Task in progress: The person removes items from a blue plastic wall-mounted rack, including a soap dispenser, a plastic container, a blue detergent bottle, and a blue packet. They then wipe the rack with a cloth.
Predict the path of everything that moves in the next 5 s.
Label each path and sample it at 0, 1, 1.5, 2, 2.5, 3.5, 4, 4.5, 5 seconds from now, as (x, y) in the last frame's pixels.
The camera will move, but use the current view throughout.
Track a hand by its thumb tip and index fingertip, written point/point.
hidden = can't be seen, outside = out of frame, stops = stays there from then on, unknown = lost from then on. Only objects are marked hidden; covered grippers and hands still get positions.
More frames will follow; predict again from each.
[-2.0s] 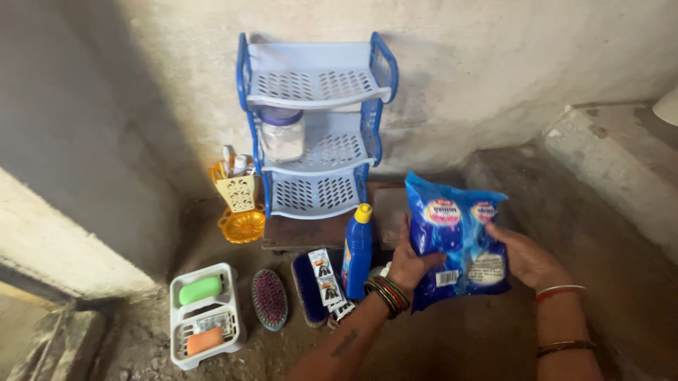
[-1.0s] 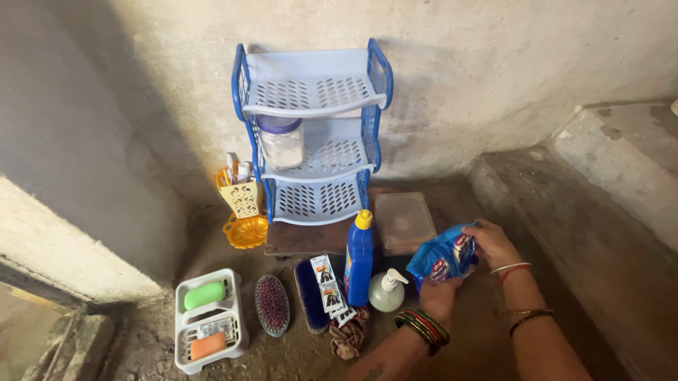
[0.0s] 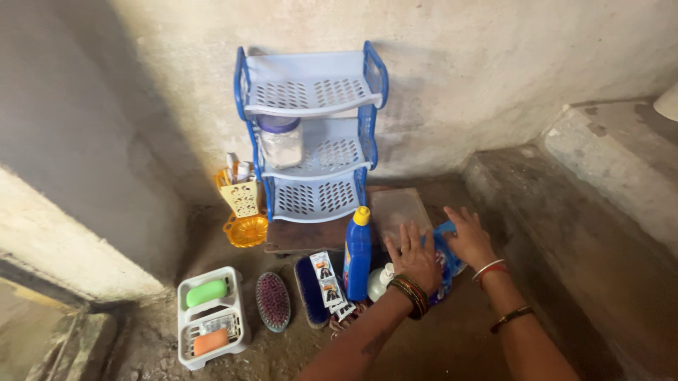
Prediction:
blue detergent packet: (446, 254) (432, 255) stops
plastic jar with purple lid: (280, 140) (280, 140) (280, 140) (277, 135) (278, 141) (237, 171) (242, 262) (236, 298) (249, 305)
blue three-tier plastic rack: (314, 138) (314, 138) (314, 138) (314, 138) (313, 129) (328, 145) (314, 156) stops
left hand: (438, 258)/(426, 227) (326, 193)/(309, 160) (286, 174)/(265, 136) (280, 176)/(257, 140) (263, 190)/(246, 150) (276, 186)/(253, 158) (242, 259)/(249, 252) (246, 279)/(245, 278) (256, 273)/(239, 269)
right hand: (445, 236)/(447, 206) (327, 191)/(321, 161) (283, 144)/(290, 110) (262, 134)/(278, 105) (276, 141)/(298, 110) (258, 194)/(260, 165) (244, 275)/(249, 243) (248, 311)/(255, 268) (258, 293)/(267, 253)

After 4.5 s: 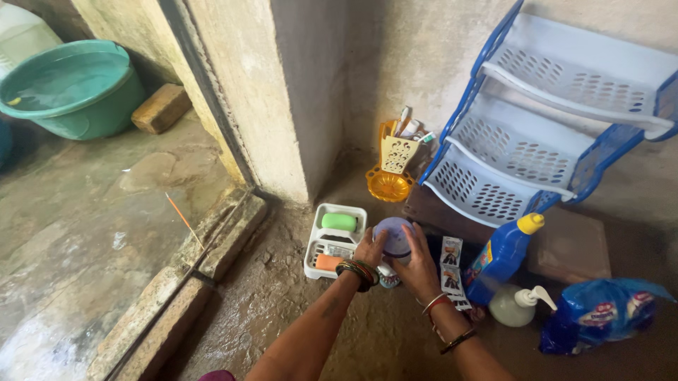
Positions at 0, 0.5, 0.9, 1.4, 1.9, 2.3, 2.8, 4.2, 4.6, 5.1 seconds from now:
plastic jar with purple lid: (392, 243) (403, 255) (411, 256) stops
brown patterned cloth: (474, 315) (474, 315) (474, 315) (474, 315) (474, 315) (474, 315) (459, 321) (486, 245) (521, 176) (467, 101)
blue three-tier plastic rack: (530, 143) (530, 143) (544, 136) (544, 128) (543, 129) (547, 122) stops
left hand: (385, 231)/(379, 230) (392, 230)/(376, 219) (459, 160)/(427, 140) (449, 150)/(446, 137) (473, 193)/(456, 166) (471, 259)/(467, 223) (459, 334)/(459, 322) (480, 209)/(480, 208) (519, 181)/(516, 156) (465, 106)/(454, 89)
right hand: (386, 259)/(407, 226) (401, 249)/(424, 218) (515, 186)/(520, 189) (532, 174)/(530, 170) (506, 188)/(513, 182) (485, 246)/(495, 224) (477, 255)/(485, 234) (505, 224)/(485, 224) (560, 173)/(515, 166) (471, 119)/(470, 98)

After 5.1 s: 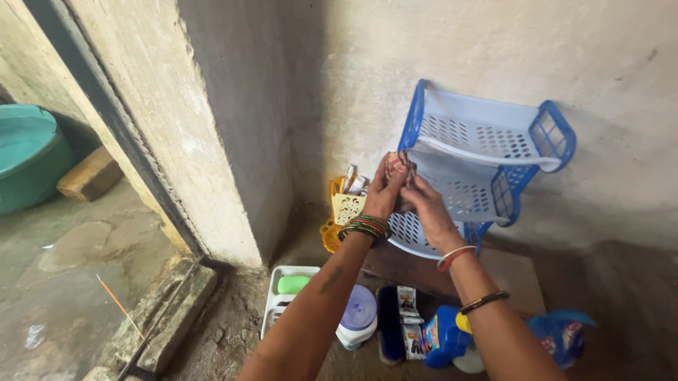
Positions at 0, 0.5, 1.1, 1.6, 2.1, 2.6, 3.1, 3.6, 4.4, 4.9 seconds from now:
brown patterned cloth: (399, 171) (435, 138) (459, 139) (488, 155) (482, 126) (442, 121) (486, 131) (494, 127) (493, 127) (434, 136)
left hand: (399, 174)/(389, 157) (434, 155)/(427, 130) (460, 155)/(464, 135) (480, 133)/(457, 101) (453, 163)/(450, 138) (461, 160)/(452, 145) (465, 165)/(453, 158) (464, 165)/(453, 159) (464, 164)/(455, 136) (444, 159)/(415, 113)
right hand: (405, 188)/(402, 169) (449, 162)/(453, 149) (474, 173)/(489, 153) (490, 154)/(493, 121) (454, 141)/(444, 134) (443, 128)/(437, 112) (505, 106)/(500, 112) (502, 122)/(500, 127) (490, 130)/(496, 130) (434, 136)/(420, 131)

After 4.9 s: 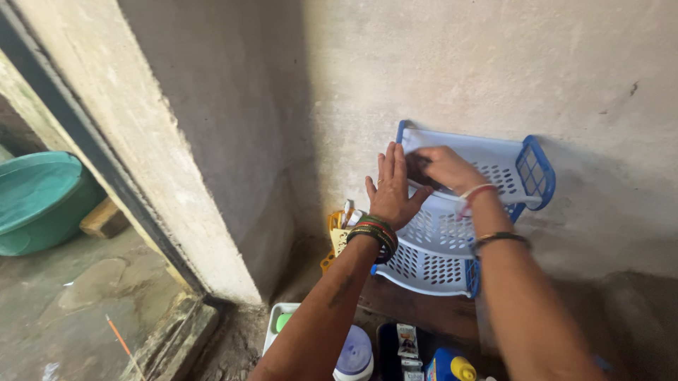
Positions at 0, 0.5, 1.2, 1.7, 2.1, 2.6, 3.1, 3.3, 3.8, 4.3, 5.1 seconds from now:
brown patterned cloth: (418, 167) (456, 179) (445, 172) (460, 176) (462, 147) (404, 177) (378, 168) (417, 147) (418, 156) (392, 119) (408, 142)
blue three-tier plastic rack: (450, 215) (457, 221) (466, 221) (462, 226) (462, 225) (461, 220) (459, 217) (457, 217) (447, 219) (448, 208) (454, 210)
left hand: (427, 191)/(396, 147) (446, 189)/(458, 154) (447, 178)/(451, 173) (468, 185)/(459, 171) (437, 171)/(446, 146) (393, 190)/(405, 177) (397, 187)/(392, 175) (405, 168)/(406, 131) (394, 137)/(401, 120) (405, 168)/(396, 153) (408, 170)/(397, 151)
right hand: (418, 167)/(405, 162) (453, 180)/(456, 158) (480, 206)/(489, 195) (478, 208)/(492, 197) (475, 207)/(489, 194) (443, 196)/(448, 193) (439, 193)/(442, 194) (436, 195)/(440, 193) (420, 161)/(424, 134) (398, 124)/(385, 117) (411, 146)/(403, 132)

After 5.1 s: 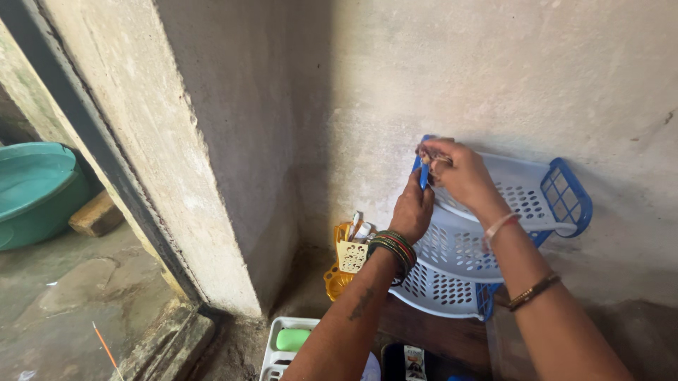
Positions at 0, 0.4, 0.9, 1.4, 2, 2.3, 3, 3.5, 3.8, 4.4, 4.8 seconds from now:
brown patterned cloth: (430, 159) (450, 192) (435, 209) (497, 228) (528, 201) (493, 187) (461, 194) (477, 204) (503, 191) (569, 173) (578, 195)
blue three-tier plastic rack: (477, 233) (472, 236) (476, 242) (473, 240) (473, 240) (475, 238) (475, 242) (482, 249) (476, 245) (473, 241) (472, 239)
left hand: (429, 187)/(418, 167) (429, 189)/(417, 165) (423, 192)/(414, 168) (425, 185)/(414, 170) (425, 184)/(414, 171) (431, 184)/(420, 175) (423, 185)/(415, 182) (474, 200)/(474, 164) (489, 216)/(475, 198) (575, 248)/(574, 222) (568, 246)/(569, 221)
right hand: (433, 163)/(425, 148) (451, 203)/(440, 186) (451, 218)/(441, 206) (499, 234)/(498, 227) (481, 198)/(477, 189) (506, 198)/(494, 193) (471, 198)/(457, 190) (480, 210)/(469, 202) (508, 197)/(499, 183) (576, 179)/(568, 166) (589, 203)/(581, 189)

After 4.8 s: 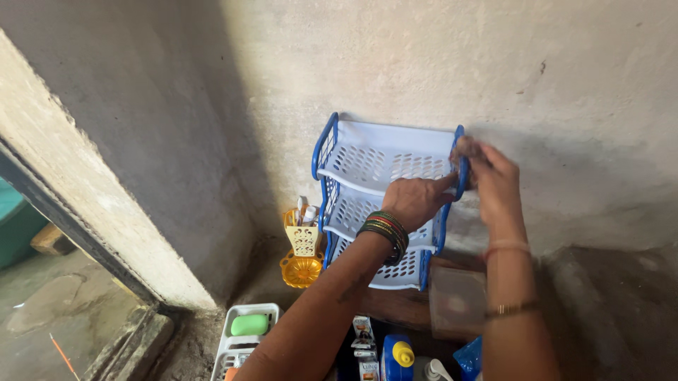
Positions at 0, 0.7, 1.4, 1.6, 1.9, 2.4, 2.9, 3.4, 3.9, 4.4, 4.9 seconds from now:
brown patterned cloth: (463, 151) (475, 158) (425, 192) (426, 199) (430, 197) (440, 240) (412, 239) (359, 226) (364, 219) (358, 210) (350, 212)
blue three-tier plastic rack: (383, 206) (387, 210) (366, 209) (362, 211) (365, 208) (375, 217) (378, 212) (378, 212) (390, 208) stops
left hand: (454, 200)/(456, 177) (466, 201)/(461, 169) (414, 151)/(407, 163) (413, 153)/(405, 165) (430, 159)/(420, 168) (453, 187)/(441, 178) (376, 252)/(366, 216) (354, 229)/(353, 213) (371, 225)/(372, 212) (359, 215)/(360, 196) (325, 222)/(320, 209)
right hand: (472, 158)/(466, 146) (469, 151)/(461, 148) (429, 204)/(423, 184) (429, 202)/(433, 187) (432, 207)/(433, 181) (444, 230)/(437, 222) (408, 261)/(404, 234) (396, 251)/(397, 226) (376, 253)/(383, 241) (387, 235)/(391, 236) (373, 213)/(364, 204)

